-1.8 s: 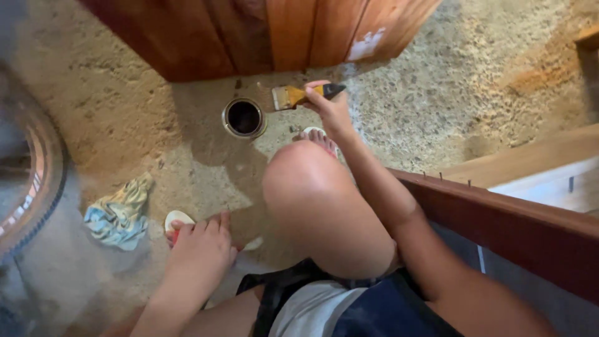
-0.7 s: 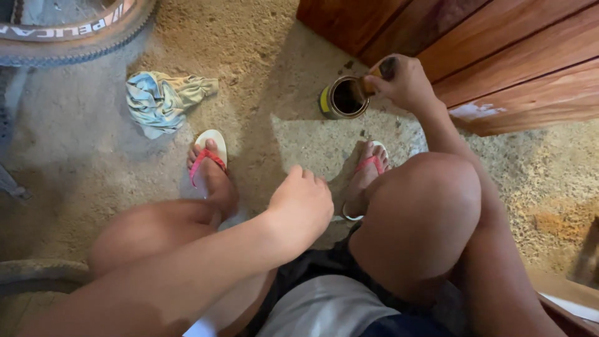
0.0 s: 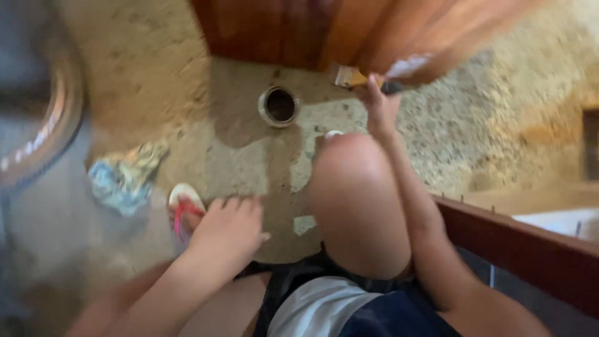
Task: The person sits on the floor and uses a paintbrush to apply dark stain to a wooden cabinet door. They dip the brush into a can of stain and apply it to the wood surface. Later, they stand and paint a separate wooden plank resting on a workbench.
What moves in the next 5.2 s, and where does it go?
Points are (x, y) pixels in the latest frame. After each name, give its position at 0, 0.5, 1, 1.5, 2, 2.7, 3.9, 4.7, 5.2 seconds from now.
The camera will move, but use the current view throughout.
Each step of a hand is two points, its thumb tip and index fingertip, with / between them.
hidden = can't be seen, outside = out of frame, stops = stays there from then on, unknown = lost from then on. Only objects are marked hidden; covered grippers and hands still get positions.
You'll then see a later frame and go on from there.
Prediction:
yellow-handled paintbrush: (362, 81) (388, 105) (402, 104) (395, 90) (400, 86) (424, 86) hidden (376, 131) (381, 68)
left hand: (267, 239)/(258, 196) (252, 238)/(249, 197) (251, 237)/(248, 199) (251, 239)/(251, 195) (260, 232)/(255, 196) (256, 238)/(250, 201) (257, 230)/(253, 198) (293, 136)/(268, 89) (290, 131)/(270, 90)
right hand: (370, 80)/(371, 78) (394, 106)/(398, 111) (400, 106)/(403, 110) (401, 97)/(406, 100) (406, 92)/(409, 93) (426, 86)/(431, 90) (511, 20)/(513, 37) (375, 133)/(382, 129) (383, 73)/(386, 71)

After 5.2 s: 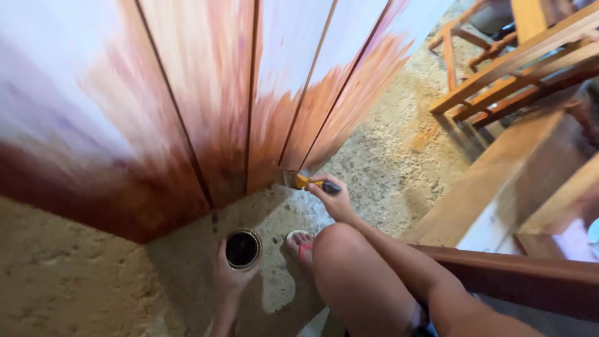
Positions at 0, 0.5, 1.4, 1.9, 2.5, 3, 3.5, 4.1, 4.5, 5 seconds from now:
yellow-handled paintbrush: (306, 183) (416, 163) hidden hidden hidden hidden hidden hidden hidden hidden
green and yellow stain can: (242, 250) (294, 311) hidden hidden hidden hidden hidden hidden outside outside
left hand: (257, 260)/(221, 240) outside/(235, 284) unknown
right hand: (310, 186)/(311, 182) (430, 160)/(422, 158) unknown

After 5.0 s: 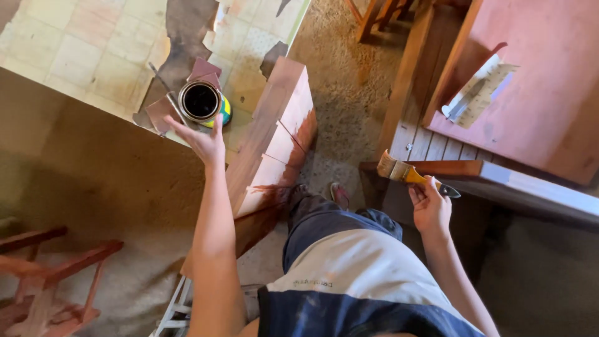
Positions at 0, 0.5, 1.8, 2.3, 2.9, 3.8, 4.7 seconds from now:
yellow-handled paintbrush: (415, 177) (349, 135) (335, 95) (333, 85) (326, 95) (319, 117) (321, 131)
left hand: (220, 117)/(166, 117) (490, 269)/(511, 270) (295, 279)/(291, 284) stops
right hand: (428, 176)/(426, 177) (357, 130)/(357, 134) (338, 91)/(338, 91) (337, 86)/(338, 86) (334, 94)/(336, 94) (324, 116)/(326, 119) (324, 129)/(325, 130)

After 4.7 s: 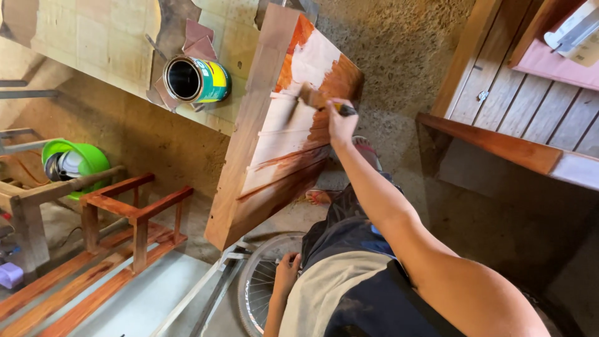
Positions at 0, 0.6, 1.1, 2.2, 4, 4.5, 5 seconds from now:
yellow-handled paintbrush: (326, 102) (331, 106) (321, 105) (331, 56) (172, 73) (226, 59) (285, 44)
left hand: (301, 256)/(301, 255) (300, 259)/(300, 258) (302, 260)/(301, 259) (305, 254)/(305, 253) (221, 130)/(185, 116) (217, 128)/(184, 107) (210, 127)/(180, 108)
right hand: (329, 99)/(331, 100) (332, 105)/(334, 105) (323, 104)/(327, 102) (337, 58)/(341, 58) (169, 78)/(170, 70) unknown

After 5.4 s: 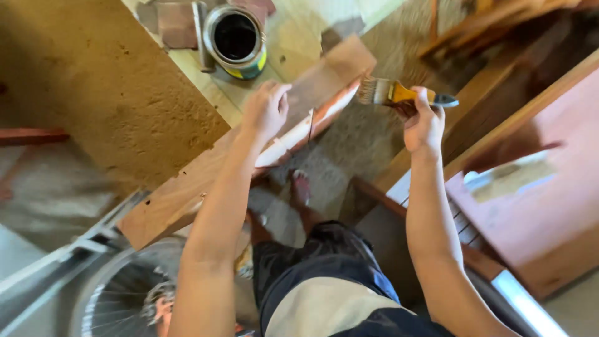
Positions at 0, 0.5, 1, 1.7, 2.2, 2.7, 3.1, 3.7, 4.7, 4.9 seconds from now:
yellow-handled paintbrush: (404, 95) (384, 132) (358, 128) (362, 116) (373, 115) (357, 127) (352, 132) (365, 117) (399, 62) (301, 14)
left hand: (285, 99)/(291, 90) (291, 96)/(300, 91) (295, 99)/(303, 96) (297, 99)/(303, 96) (294, 97)/(302, 94) (291, 96)/(298, 95) (290, 97)/(297, 95) (292, 98)/(301, 95) (286, 99)/(289, 91) (273, 95)/(271, 83)
right hand: (416, 90)/(414, 90) (381, 131)/(389, 129) (360, 129)/(364, 129) (366, 122)/(368, 123) (376, 116)/(378, 116) (357, 124)/(362, 126) (352, 129)/(355, 131) (369, 122)/(371, 123) (397, 57)/(400, 56) (290, 13)/(298, 16)

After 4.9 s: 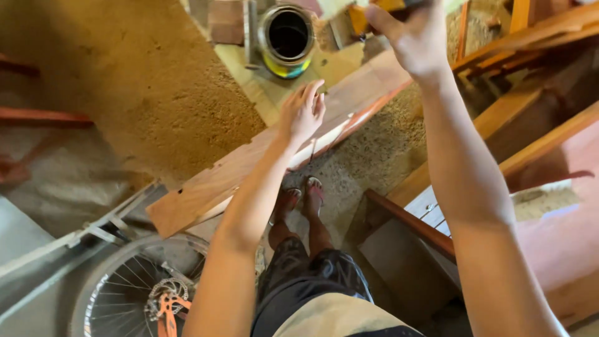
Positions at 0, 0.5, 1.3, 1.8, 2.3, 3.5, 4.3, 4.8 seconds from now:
yellow-handled paintbrush: (376, 13) (287, 19) outside (406, 81) (410, 171) (369, 150) (368, 145) (389, 147)
left hand: (320, 96)/(321, 83) (280, 88)/(274, 52) (280, 89)/(274, 52) outside (359, 197)/(365, 191) (322, 112)/(324, 107) stops
right hand: (365, 11)/(373, 15) (282, 28)/(281, 19) outside (423, 81)/(419, 85) (419, 175)/(416, 176) (369, 150)/(372, 151) (368, 146)/(372, 148) (386, 150)/(391, 151)

